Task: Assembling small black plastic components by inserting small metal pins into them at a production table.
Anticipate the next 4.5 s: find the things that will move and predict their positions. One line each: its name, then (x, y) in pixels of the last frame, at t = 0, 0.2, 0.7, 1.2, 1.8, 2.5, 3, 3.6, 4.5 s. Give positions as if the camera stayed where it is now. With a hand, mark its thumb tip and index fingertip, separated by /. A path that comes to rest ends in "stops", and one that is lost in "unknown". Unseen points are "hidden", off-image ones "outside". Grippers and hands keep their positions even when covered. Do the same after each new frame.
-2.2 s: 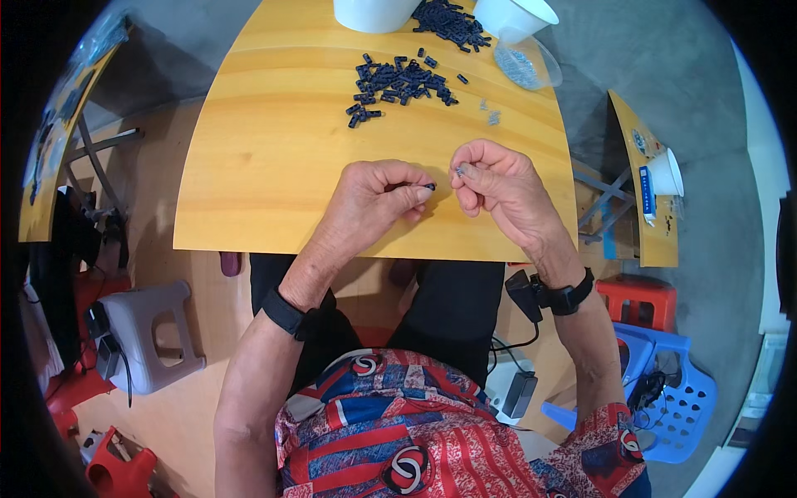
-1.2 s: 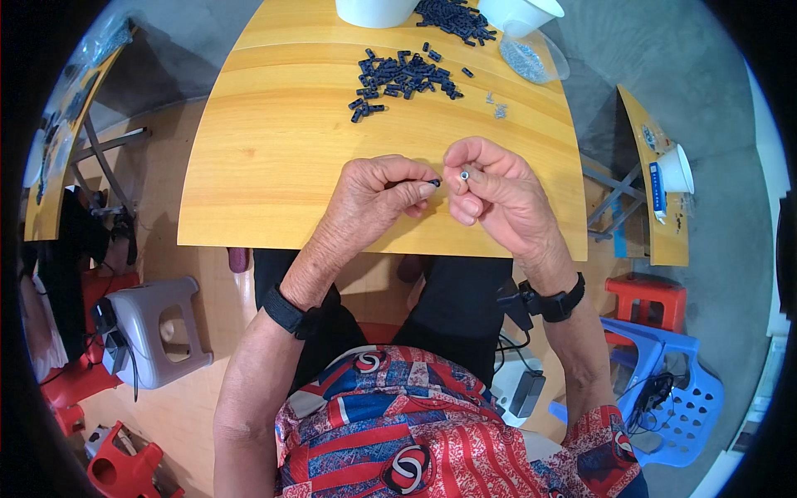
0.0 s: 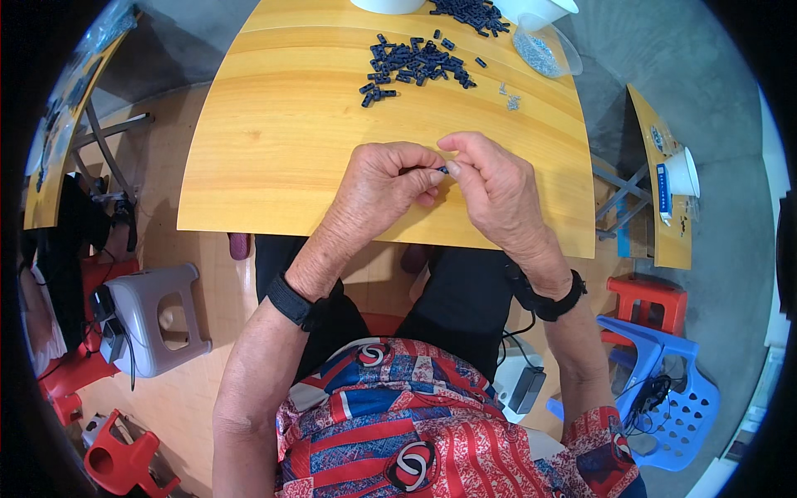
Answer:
black plastic plug piece: hidden hidden hidden hidden hidden (411, 85) (464, 83) (469, 94) (476, 110)
right hand: (457, 168)/(453, 150) (458, 166)/(452, 150) (472, 166)/(466, 157) (457, 178)/(451, 173) (455, 148)/(449, 139) (410, 92)/(407, 89) (478, 87)/(473, 80) (508, 86)/(505, 83) (481, 110)/(475, 108)

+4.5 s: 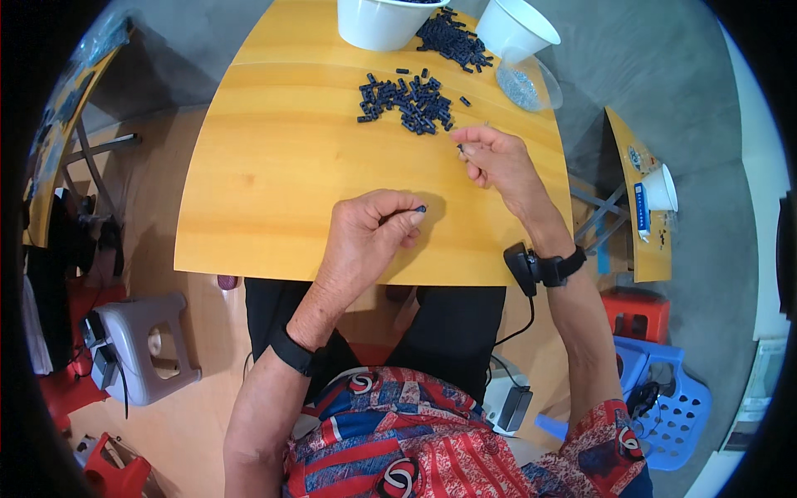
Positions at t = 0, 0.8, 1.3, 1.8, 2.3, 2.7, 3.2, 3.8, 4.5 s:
black plastic plug piece: (461, 149) (429, 196) (426, 193) (424, 193) (424, 197) (420, 203) (420, 198) stops
left hand: (417, 215)/(422, 210) (415, 209)/(420, 202) (416, 211)/(421, 204) (415, 208)/(421, 205) (412, 207)/(421, 209) (415, 211)/(421, 208) (408, 202)/(421, 203) (414, 207)/(419, 206) (416, 208)/(420, 206)
right hand: (465, 150)/(460, 147) (437, 195)/(431, 188) (432, 195)/(429, 189) (427, 199)/(429, 191) (436, 199)/(435, 194) (431, 205)/(432, 203) (432, 199)/(431, 195) (438, 205)/(429, 196) (427, 224)/(436, 197)

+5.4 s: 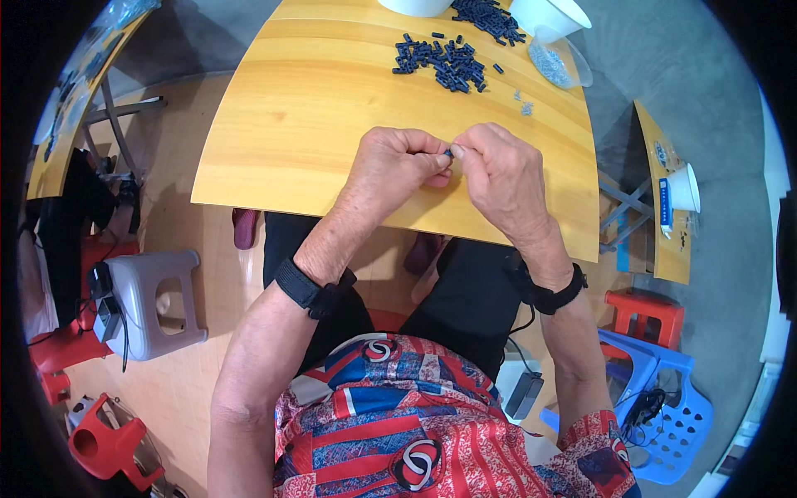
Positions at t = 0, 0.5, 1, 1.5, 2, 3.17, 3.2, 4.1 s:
black plastic sleeve: (447, 154) (449, 149) (452, 156) (457, 155) (445, 158) hidden hidden (485, 180)
black plastic plug piece: (450, 151) (451, 143) (457, 150) (460, 150) hidden hidden hidden (490, 174)
left hand: (445, 156)/(451, 157) (442, 149)/(448, 152) (443, 145)/(450, 153) (450, 159)/(456, 168) (445, 159)/(452, 170) (451, 180)/(459, 194) (452, 180)/(458, 193) (461, 164)/(466, 176)
right hand: (464, 149)/(470, 150) (449, 176)/(465, 150) (453, 168)/(474, 162) (462, 173)/(481, 169) (449, 179)/(475, 181) (451, 204)/(476, 202) (451, 202)/(476, 201) (485, 189)/(502, 180)

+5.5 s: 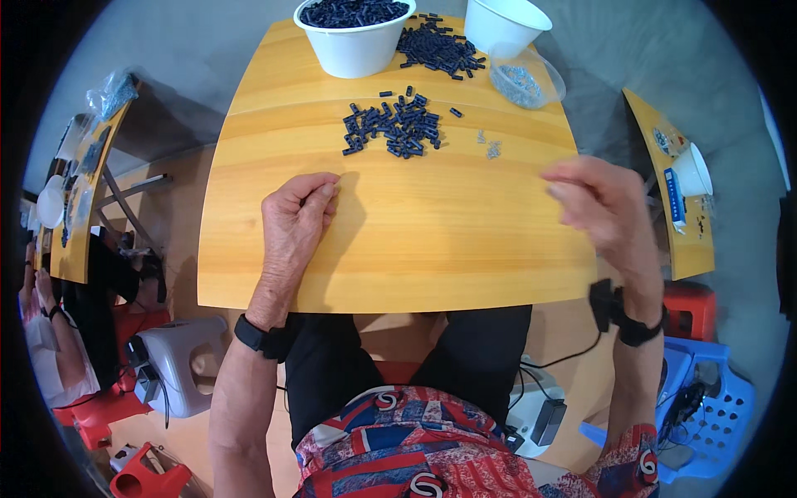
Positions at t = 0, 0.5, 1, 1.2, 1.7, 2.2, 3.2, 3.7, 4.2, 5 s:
black plastic sleeve: hidden hidden (391, 174) (384, 200) (391, 214) (384, 221) (386, 222) (401, 225) (401, 222) (406, 219)
left hand: (330, 187)/(336, 181) (339, 185)/(345, 180) (346, 191)/(351, 184) (367, 200)/(376, 198) (380, 215)/(389, 215) (377, 220)/(385, 213) (381, 214)/(387, 213) (388, 222)/(394, 228) (399, 224)/(403, 222) (402, 222)/(406, 219)
right hand: (560, 186)/(554, 178) (412, 144)/(413, 142) (406, 174)/(410, 171) (396, 201)/(402, 195) (404, 218)/(407, 211) (400, 222)/(399, 218) (391, 233)/(390, 215) (414, 231)/(409, 219) (416, 226)/(414, 221) (505, 128)/(502, 122)

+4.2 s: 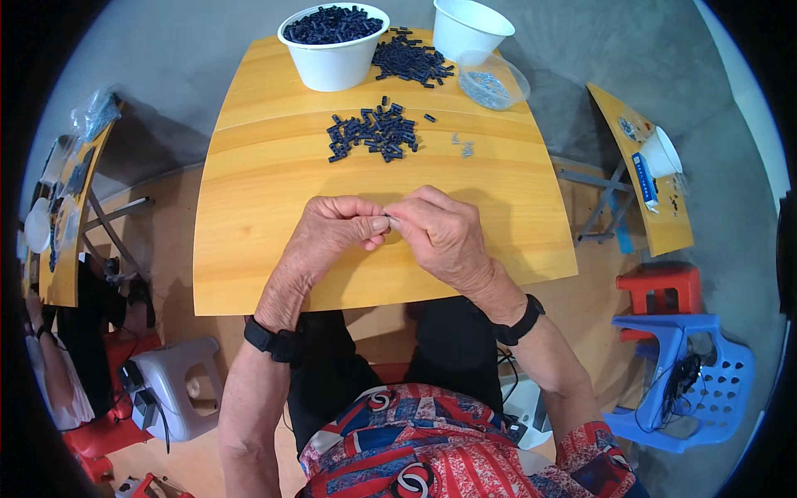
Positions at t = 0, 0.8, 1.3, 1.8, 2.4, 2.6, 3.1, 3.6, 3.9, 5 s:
small metal pin: hidden hidden hidden hidden (425, 200) (416, 206) (411, 205) (401, 208) hidden hidden
right hand: (402, 219)/(399, 215) (475, 128)/(471, 123) (459, 131)/(460, 129) (462, 134)/(463, 131) (432, 194)/(428, 198) (423, 201)/(415, 203) (415, 205)/(408, 201) (403, 207)/(404, 204) (402, 211)/(405, 208) (408, 205)/(400, 204)

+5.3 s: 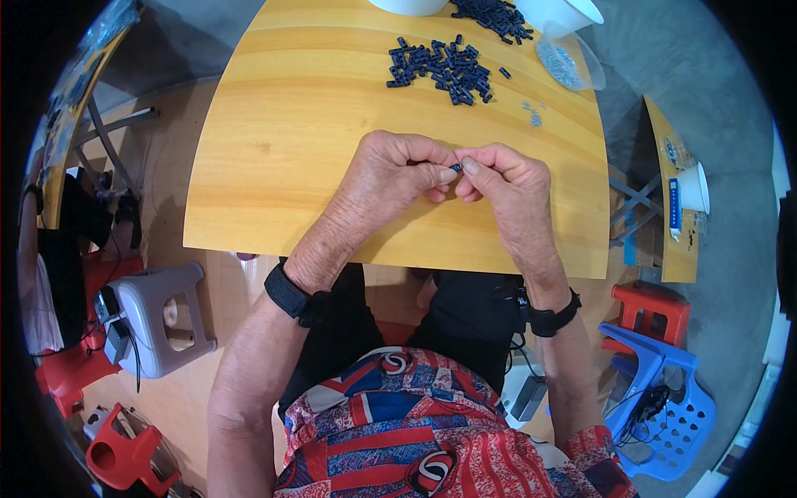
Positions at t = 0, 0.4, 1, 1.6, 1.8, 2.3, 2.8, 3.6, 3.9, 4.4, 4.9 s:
black plastic plug piece: hidden hidden hidden hidden hidden hidden hidden (493, 162) (482, 169) (471, 167) (467, 166)
right hand: (467, 161)/(458, 156) (460, 161)/(453, 159) (525, 106)/(516, 103) (490, 55)/(489, 50) (477, 64)/(476, 55) (486, 75)/(484, 65) (489, 69)/(485, 71) (498, 160)/(480, 151) (493, 163)/(480, 161) (483, 157)/(471, 161) (475, 156)/(466, 159)

